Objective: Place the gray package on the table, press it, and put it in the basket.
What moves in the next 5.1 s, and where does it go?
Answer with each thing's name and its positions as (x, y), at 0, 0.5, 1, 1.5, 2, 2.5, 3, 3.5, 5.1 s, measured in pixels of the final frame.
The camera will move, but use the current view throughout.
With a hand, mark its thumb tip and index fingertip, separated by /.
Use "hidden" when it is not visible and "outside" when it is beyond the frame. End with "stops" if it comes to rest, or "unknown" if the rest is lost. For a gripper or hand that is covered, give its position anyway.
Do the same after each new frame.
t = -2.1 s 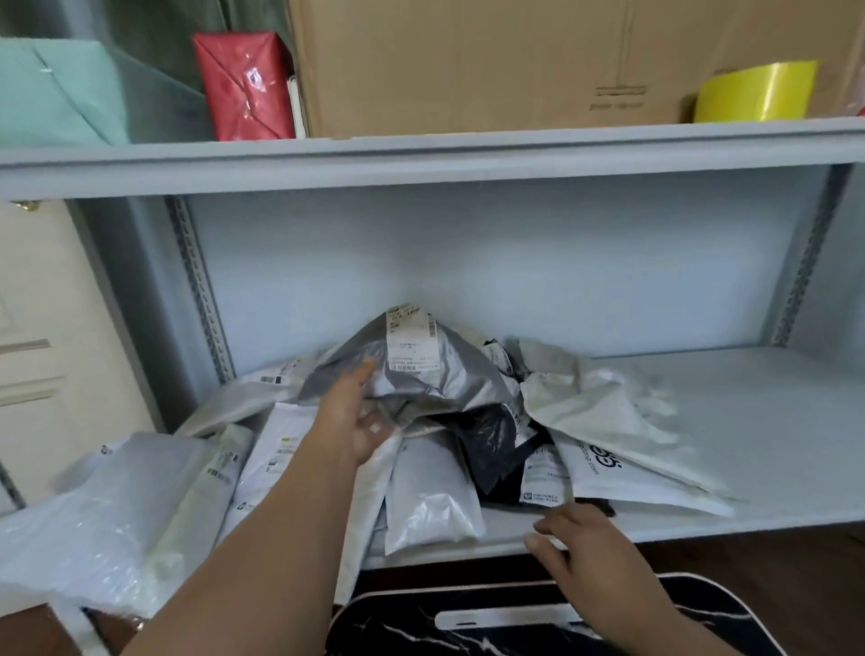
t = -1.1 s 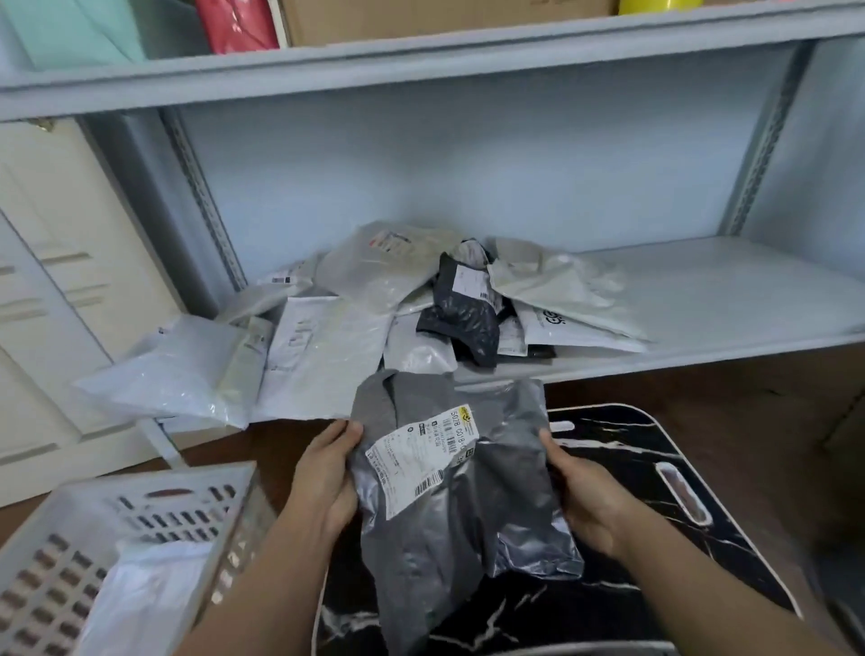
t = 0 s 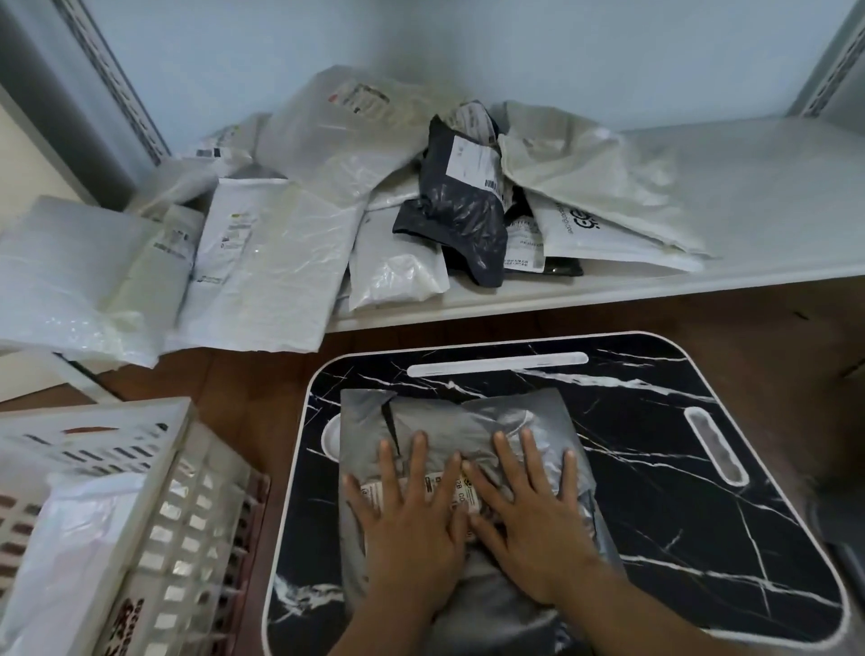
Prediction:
gray plastic mailer: (466, 514) (467, 509) (464, 504) (461, 501) (462, 490) (461, 500) (468, 523) (470, 514) (205, 589)
left hand: (458, 511)/(451, 465) (457, 516)/(448, 466) (455, 512)/(447, 468) (448, 484)/(441, 453) (442, 454)/(430, 424) (440, 456)/(430, 414) (454, 606)/(443, 546) (451, 582)/(438, 527) (180, 497)/(190, 456)
right hand: (475, 509)/(474, 463) (467, 515)/(466, 460) (467, 517)/(466, 468) (470, 484)/(471, 457) (448, 456)/(457, 423) (458, 503)/(459, 440) (481, 608)/(490, 545) (479, 610)/(488, 541) (388, 435)/(398, 411)

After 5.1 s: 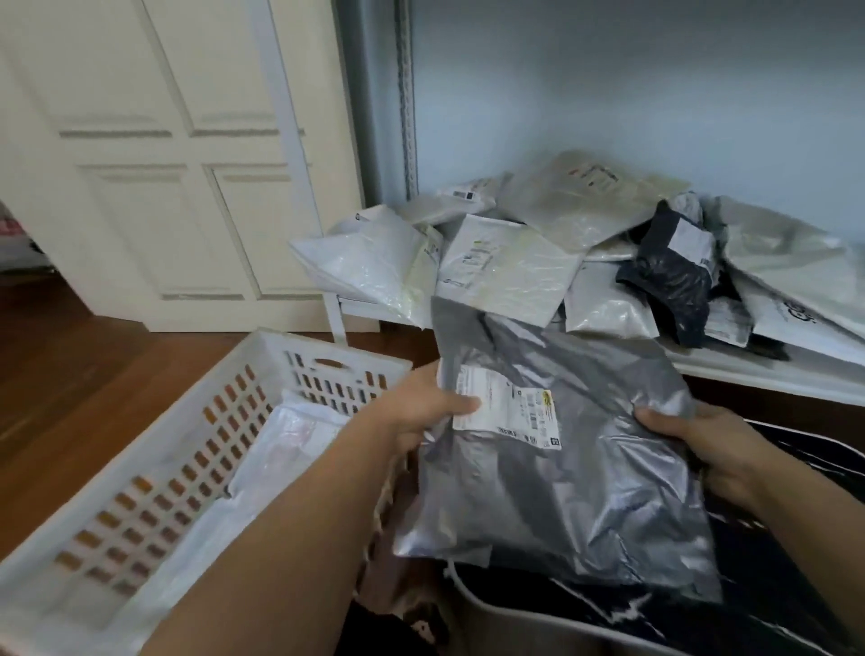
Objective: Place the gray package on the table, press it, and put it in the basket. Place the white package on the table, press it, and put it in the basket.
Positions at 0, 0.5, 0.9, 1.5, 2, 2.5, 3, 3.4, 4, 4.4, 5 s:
gray plastic mailer: (561, 446) (307, 410) (304, 499) (254, 471) stops
white bubble mailer with yellowish tape: (376, 264) (376, 264) (376, 264) (376, 264) (315, 379) (471, 338) (598, 451) (604, 477) (572, 515) (585, 530) (581, 535)
left hand: (477, 410)/(484, 387) (223, 455)/(230, 442) (257, 553)/(252, 550) (271, 494)/(200, 513) (290, 383)/(220, 360) (338, 296)/(302, 312) (498, 370)/(504, 383) (560, 373)/(569, 386) (507, 430)/(489, 425) (636, 516)/(625, 470) (624, 520)/(610, 482)
right hand: (630, 419)/(631, 408) (397, 386)/(401, 387) (365, 434)/(372, 432) (364, 394)/(390, 333) (387, 352)/(389, 354) (599, 301)/(596, 312) (845, 482)/(825, 507) (845, 467)/(823, 474) (727, 519)/(723, 490) (638, 540)/(634, 489) (625, 541)/(622, 504)

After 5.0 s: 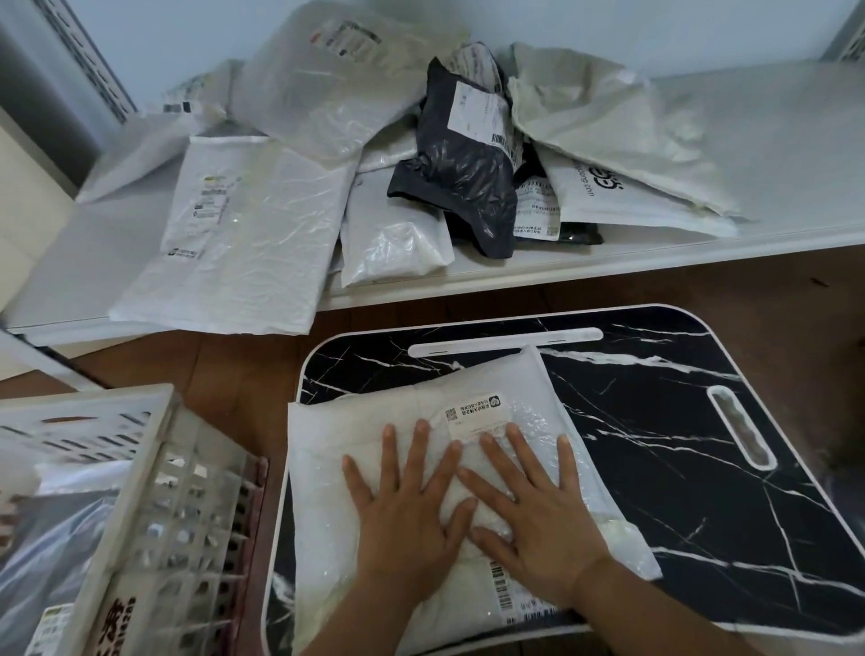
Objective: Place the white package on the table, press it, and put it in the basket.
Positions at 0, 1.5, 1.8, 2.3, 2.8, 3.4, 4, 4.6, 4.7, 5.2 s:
white bubble mailer with yellowish tape: (446, 500) (450, 499) (438, 505) (440, 506) (448, 505) (281, 520) outside outside outside outside
left hand: (467, 496)/(451, 447) (439, 519)/(425, 484) (438, 556)/(405, 478) (431, 550)/(374, 468) (339, 517)/(331, 501) outside/(75, 540) outside outside outside outside
right hand: (471, 523)/(466, 470) (467, 515)/(473, 481) (532, 544)/(543, 484) (534, 546)/(570, 446) (565, 517)/(618, 489) (512, 414)/(565, 499) outside (22, 560)/outside (29, 570)/(27, 562) (37, 609)/(60, 568)

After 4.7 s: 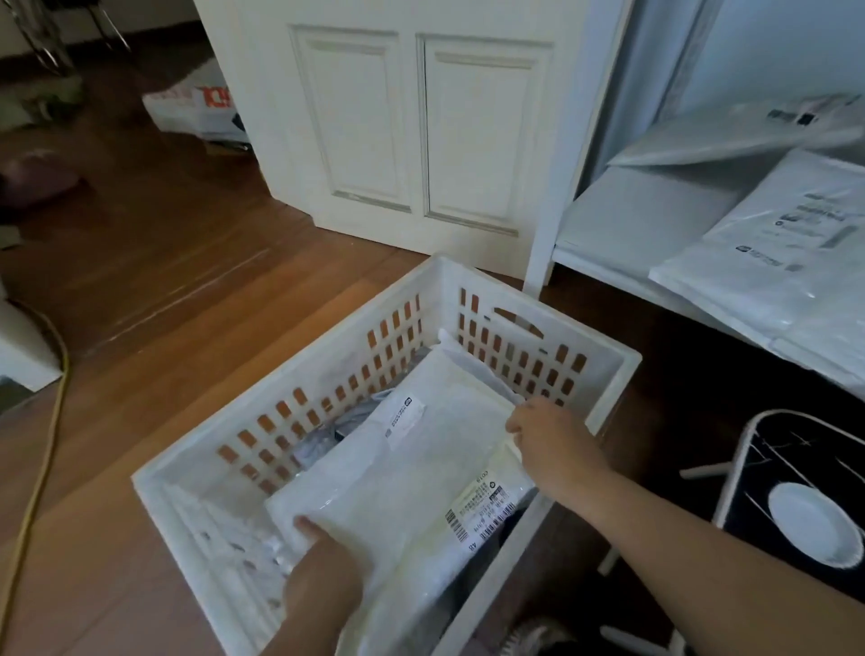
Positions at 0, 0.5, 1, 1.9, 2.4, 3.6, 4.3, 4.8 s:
white bubble mailer with yellowish tape: (406, 490) (386, 500) (372, 502) (444, 435) stops
white padded mailer with label: (784, 264) (784, 264) (784, 264) (784, 264) (790, 279) outside outside outside
left hand: (335, 546)/(298, 519) (341, 571)/(295, 523) (466, 506)/(444, 456) (597, 342)/(576, 327) outside/(847, 344) outside outside outside
right hand: (515, 428)/(502, 418) (483, 454)/(488, 431) (479, 446)/(487, 435) (685, 409)/(683, 378) outside outside outside outside

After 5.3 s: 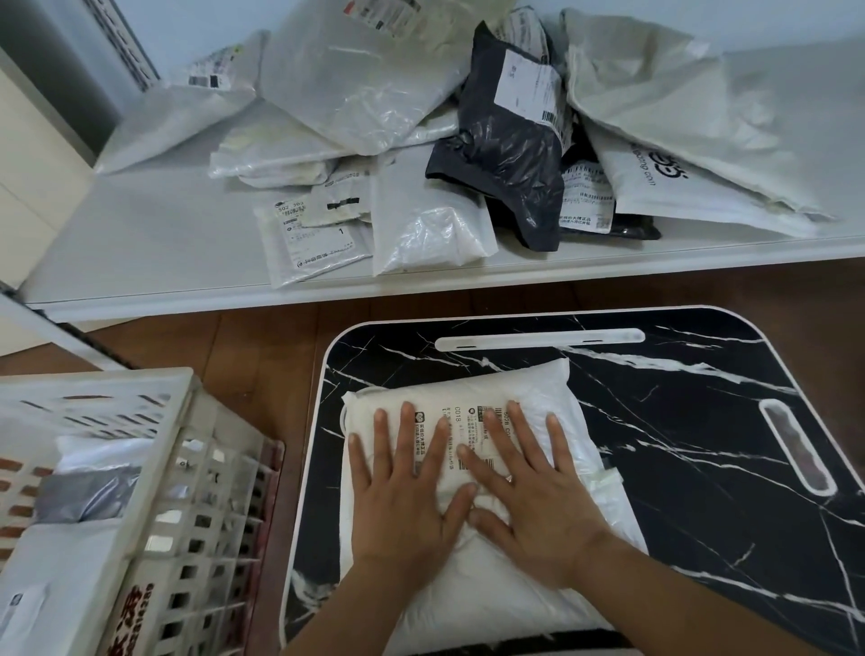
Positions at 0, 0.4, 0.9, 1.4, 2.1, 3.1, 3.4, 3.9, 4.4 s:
white padded mailer with label: (480, 507) (482, 509) (478, 507) (476, 504) (484, 503) (477, 511) (471, 507) (485, 528) (507, 551)
left hand: (468, 479)/(438, 421) (466, 472)/(439, 427) (465, 470)/(441, 423) (449, 451)/(435, 407) (452, 454)/(427, 402) (469, 573)/(434, 483) (474, 575)/(434, 484) (529, 643)/(546, 500) (410, 493)/(404, 454)
right hand: (468, 502)/(464, 443) (467, 497)/(464, 444) (467, 499)/(464, 447) (456, 441)/(457, 392) (528, 462)/(529, 409) (502, 565)/(504, 486) (514, 581)/(521, 482) (563, 489)/(565, 491) (610, 470)/(696, 398)

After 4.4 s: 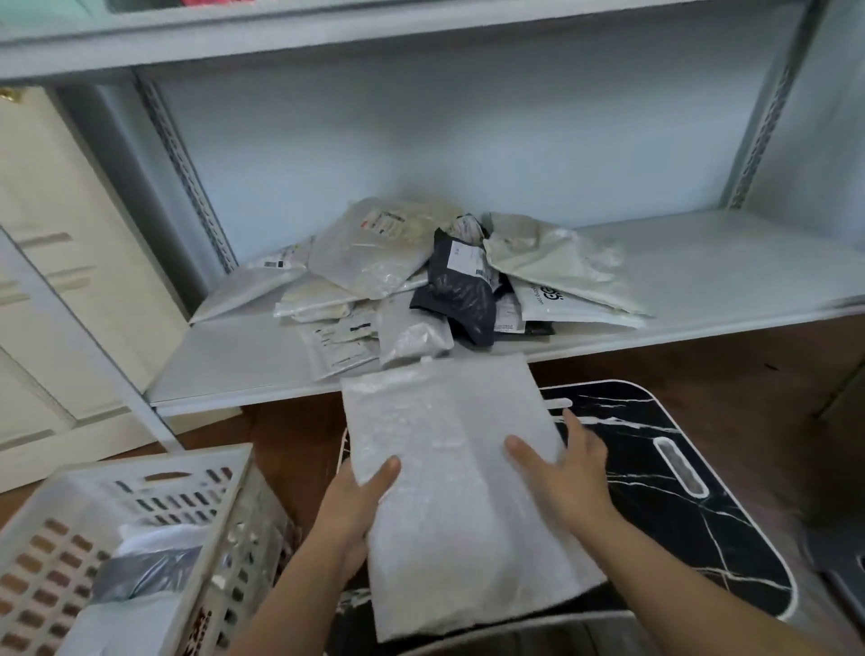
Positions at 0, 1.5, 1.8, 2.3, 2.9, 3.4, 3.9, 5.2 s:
white padded mailer with label: (459, 494) (465, 520) (488, 523) (487, 493) (204, 431) (32, 552) (113, 594) (141, 537)
left hand: (404, 461)/(401, 445) (430, 517)/(379, 500) (424, 532)/(413, 531) (439, 464)/(436, 440) (217, 431)/(225, 413) (56, 601)/(65, 587) (142, 646)/(132, 651) (175, 461)/(164, 438)
right hand: (508, 440)/(562, 410) (526, 534)/(569, 532) (472, 529)/(510, 499) (505, 437)/(499, 430) (353, 397)/(366, 376) (183, 463)/(185, 433) (166, 537)/(181, 510) (267, 490)/(272, 458)

